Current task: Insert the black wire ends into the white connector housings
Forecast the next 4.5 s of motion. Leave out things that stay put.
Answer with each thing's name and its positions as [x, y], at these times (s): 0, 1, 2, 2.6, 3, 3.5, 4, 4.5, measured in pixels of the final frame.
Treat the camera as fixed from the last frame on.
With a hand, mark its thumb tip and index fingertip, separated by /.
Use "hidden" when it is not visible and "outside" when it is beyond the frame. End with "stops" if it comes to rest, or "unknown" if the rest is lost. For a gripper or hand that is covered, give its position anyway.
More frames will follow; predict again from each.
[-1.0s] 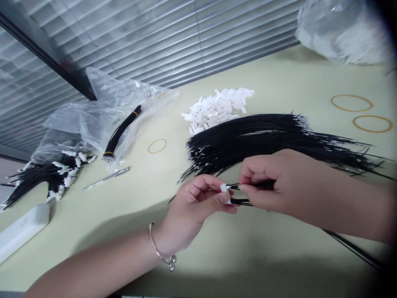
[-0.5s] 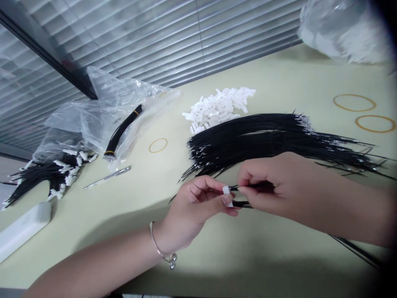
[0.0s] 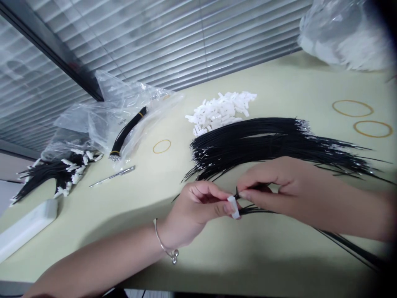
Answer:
white connector housing: hidden hidden hidden [219, 199] [226, 208] [236, 220] [244, 235] [243, 233]

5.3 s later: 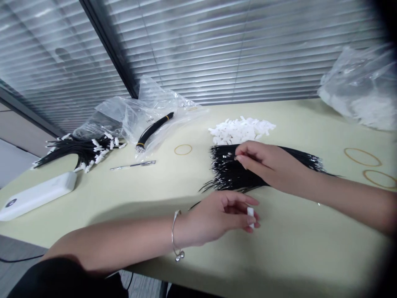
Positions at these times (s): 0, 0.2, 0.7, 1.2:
white connector housing: [251, 217] [248, 207] [253, 205] [254, 207]
small bunch of black wires: [267, 163] [296, 196] [295, 215] [292, 218]
left hand: [265, 224]/[262, 208] [262, 211]/[257, 204] [261, 206]/[259, 200] [262, 209]/[263, 201]
right hand: [239, 155]/[240, 163] [269, 191]/[270, 205] [274, 213]/[289, 230] [277, 219]/[289, 233]

